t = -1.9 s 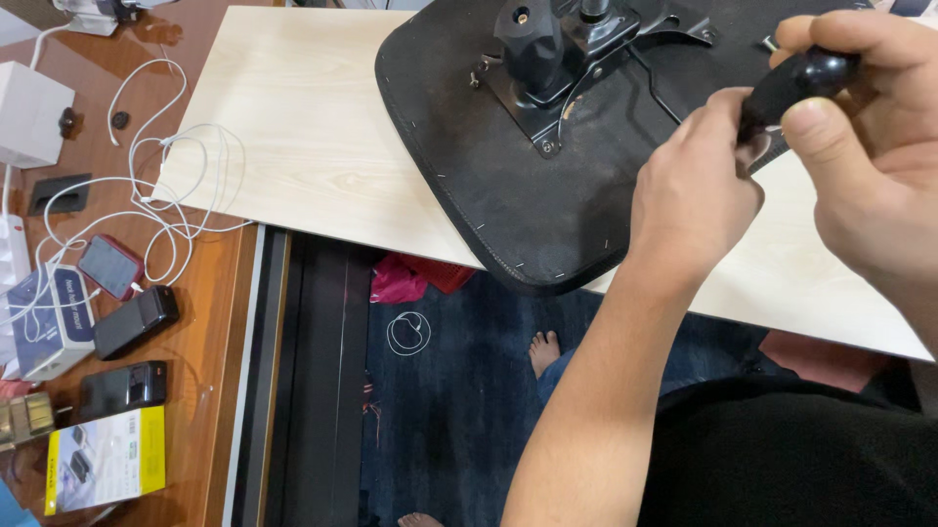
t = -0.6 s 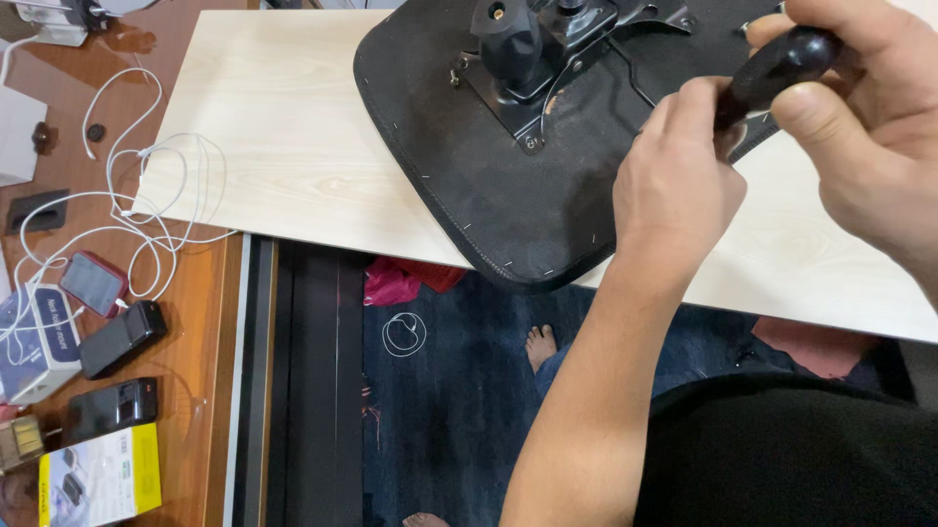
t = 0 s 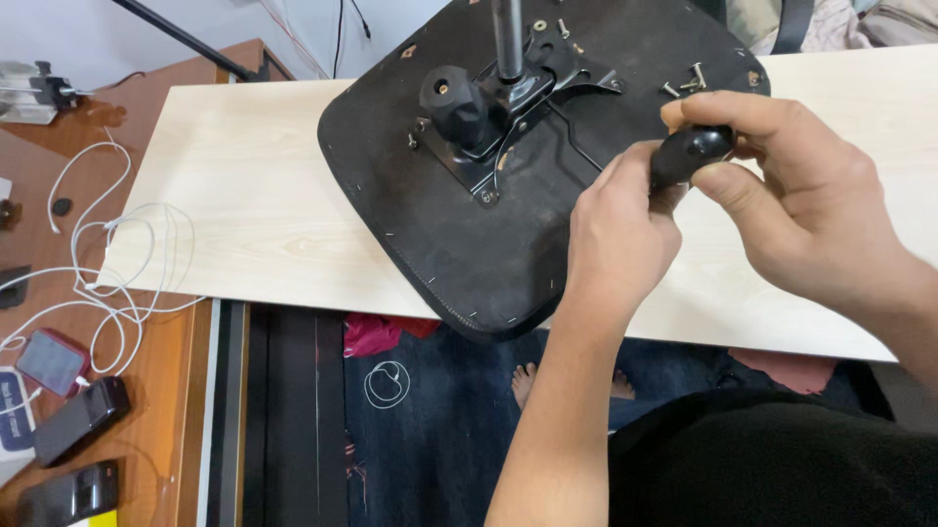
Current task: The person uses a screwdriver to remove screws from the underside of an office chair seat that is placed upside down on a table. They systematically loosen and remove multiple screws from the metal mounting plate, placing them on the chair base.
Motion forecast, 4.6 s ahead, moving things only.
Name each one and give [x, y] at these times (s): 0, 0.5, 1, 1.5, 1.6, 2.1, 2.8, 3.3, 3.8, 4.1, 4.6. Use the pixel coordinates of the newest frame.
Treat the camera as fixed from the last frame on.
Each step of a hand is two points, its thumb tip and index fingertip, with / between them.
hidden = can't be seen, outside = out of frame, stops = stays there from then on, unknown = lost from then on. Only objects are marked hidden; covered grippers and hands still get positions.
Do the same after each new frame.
black-handled screwdriver: [680, 158] [694, 139] [675, 144] [668, 153] [666, 155] [669, 161] [676, 157] [696, 149] [760, 171] [755, 178] [758, 182]
left hand: [674, 181]/[669, 144] [671, 176]/[667, 148] [686, 175]/[638, 167] [674, 184]/[645, 153] [671, 186]/[655, 152] [675, 189]/[652, 172] [669, 189]/[660, 163] [637, 215]/[611, 156] [608, 227]/[601, 162] [611, 236]/[603, 203] [603, 226]/[596, 214]
right hand: [700, 176]/[690, 112] [716, 158]/[711, 99] [703, 159]/[696, 106] [681, 172]/[684, 119] [688, 168]/[683, 122] [677, 174]/[674, 133] [685, 170]/[688, 130] [775, 118]/[763, 82] [863, 161]/[864, 155] [852, 151]/[853, 141] [833, 176]/[829, 167]

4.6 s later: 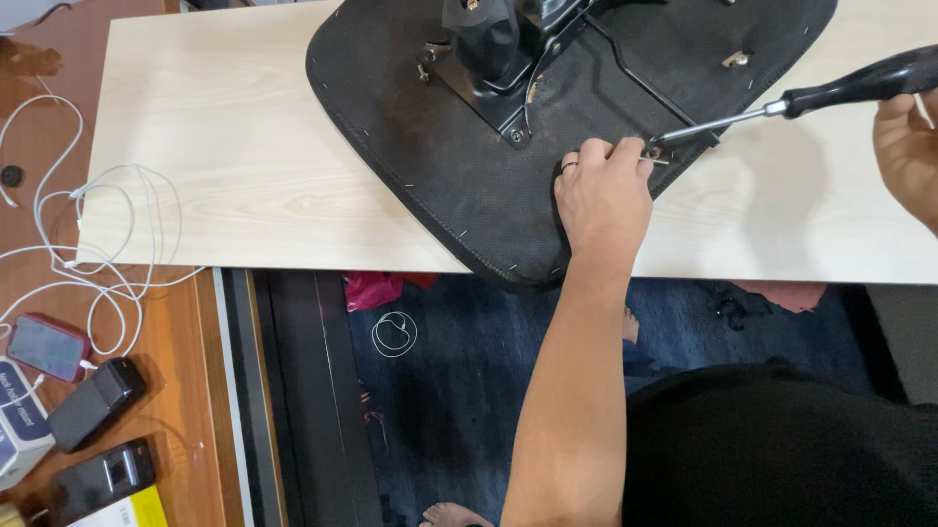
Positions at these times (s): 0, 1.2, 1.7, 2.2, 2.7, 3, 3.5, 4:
black-handled screwdriver: [813, 100] [831, 72] [837, 58] [832, 42] [822, 37] [837, 41] [836, 19] [812, 41]
black office chair seat with metal mount: [554, 66] [571, 72] [566, 81] stops
silver screw: [654, 160] [661, 137] stops
left hand: [646, 164]/[637, 150] [618, 220]/[623, 159] [555, 229]/[565, 170] [558, 231]/[565, 169] [552, 239]/[562, 170] [581, 185]/[568, 133] [823, 50]/[789, 43] [778, 93]/[752, 87]
right hand: [906, 87]/[902, 76] [909, 62]/[911, 58] [928, 44]/[901, 46] [924, 41]/[900, 41] [901, 31]/[895, 27] outside/[934, 9] [870, 37]/outside [846, 64]/outside

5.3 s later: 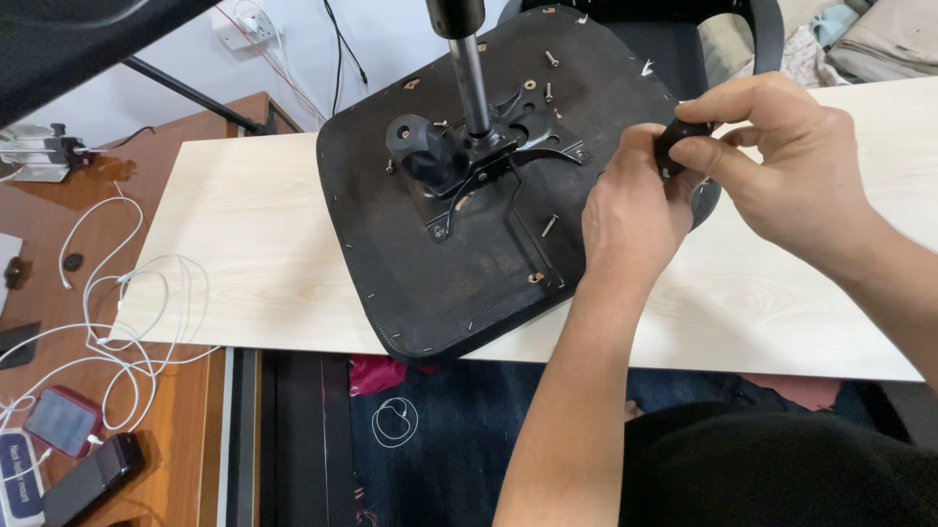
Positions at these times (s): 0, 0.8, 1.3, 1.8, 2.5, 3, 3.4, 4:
left hand: [697, 166]/[658, 136] [688, 172]/[665, 152] [685, 173]/[662, 147] [688, 167]/[662, 155] [688, 170]/[652, 154] [695, 162]/[664, 131] [695, 157]/[666, 135] [683, 169]/[657, 140]
right hand: [685, 147]/[689, 120] [700, 167]/[686, 132] [696, 166]/[694, 123] [696, 159]/[691, 118] [676, 162]/[675, 112] [695, 153]/[678, 112] [688, 143]/[689, 113] [685, 149]/[675, 125]

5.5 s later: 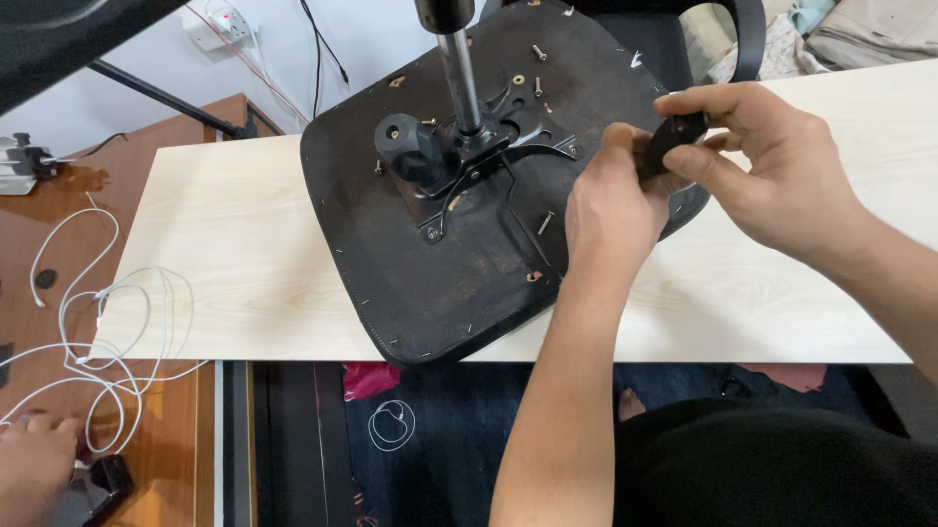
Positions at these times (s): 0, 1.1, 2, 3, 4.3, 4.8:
black-handled screwdriver: [668, 143] [664, 154] [651, 160] [669, 158] [664, 152] [653, 166]
left hand: [680, 166]/[645, 149] [677, 178]/[662, 137] [678, 183]/[657, 150] [676, 191]/[647, 165] [676, 181]/[661, 156] [674, 185]/[650, 164]
right hand: [678, 157]/[673, 108] [667, 166]/[669, 130] [680, 161]/[658, 123] [674, 165]/[673, 130] [681, 162]/[667, 121] [670, 167]/[656, 145]

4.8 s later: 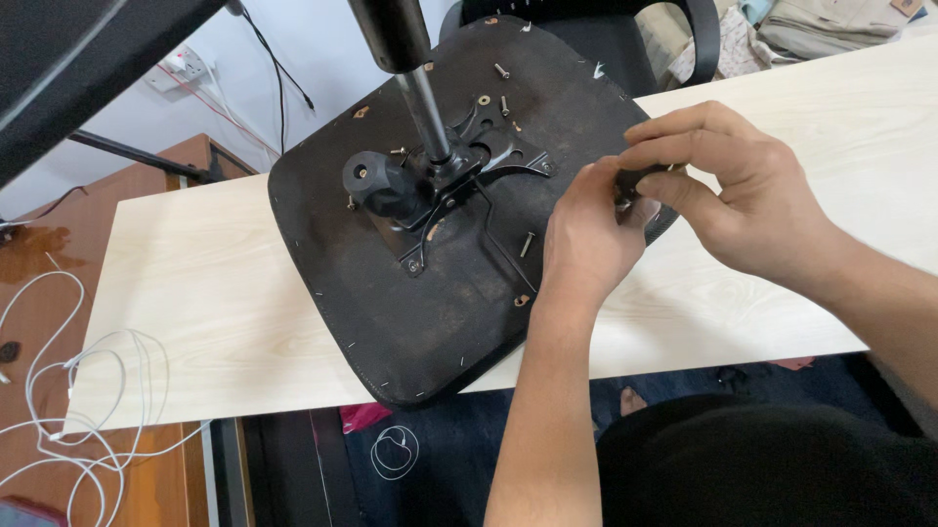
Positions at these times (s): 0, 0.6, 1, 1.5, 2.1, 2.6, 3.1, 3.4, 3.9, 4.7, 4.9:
left hand: [656, 197]/[630, 177] [664, 195]/[630, 176] [663, 202]/[623, 188] [662, 199]/[628, 184] [653, 201]/[621, 190] [648, 202]/[621, 190] [641, 199]/[628, 177] [648, 197]/[617, 193] [636, 192]/[621, 176] [645, 197]/[614, 184] [645, 195]/[627, 162]
right hand: [651, 184]/[635, 162] [663, 165]/[654, 149] [661, 175]/[654, 141] [666, 178]/[653, 141] [652, 186]/[642, 150] [660, 177]/[633, 138] [664, 174]/[643, 148] [651, 188]/[636, 153] [673, 169]/[649, 132] [649, 194]/[646, 154] [661, 185]/[644, 158]

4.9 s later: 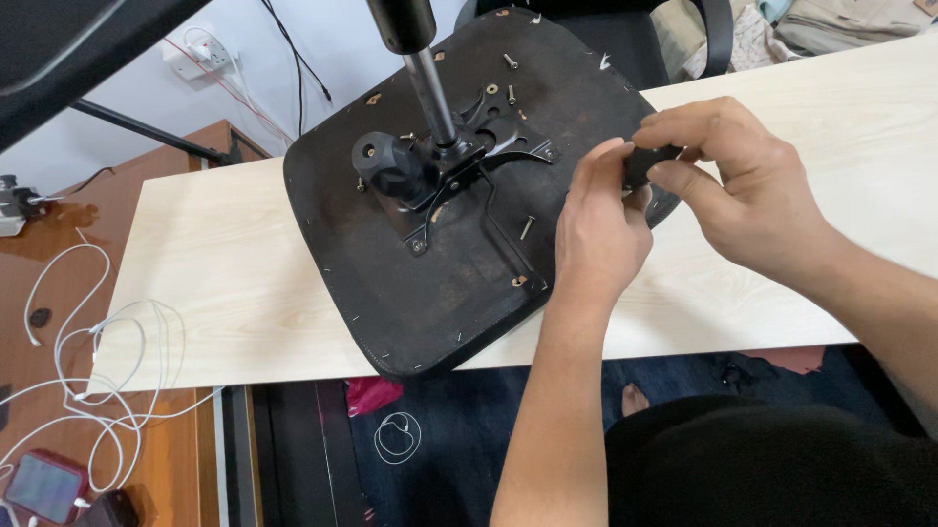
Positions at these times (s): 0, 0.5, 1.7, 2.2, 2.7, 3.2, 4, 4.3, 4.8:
left hand: [645, 183]/[628, 149] [643, 191]/[623, 163] [646, 184]/[628, 161] [652, 186]/[621, 171] [639, 194]/[621, 169] [641, 190]/[618, 167] [640, 183]/[622, 160] [646, 186]/[619, 174] [642, 187]/[614, 173]
right hand: [659, 171]/[643, 144] [647, 185]/[635, 152] [658, 181]/[656, 137] [654, 182]/[649, 139] [654, 186]/[651, 142] [646, 187]/[644, 148] [655, 174]/[646, 136] [644, 178]/[640, 144] [641, 179]/[637, 141]

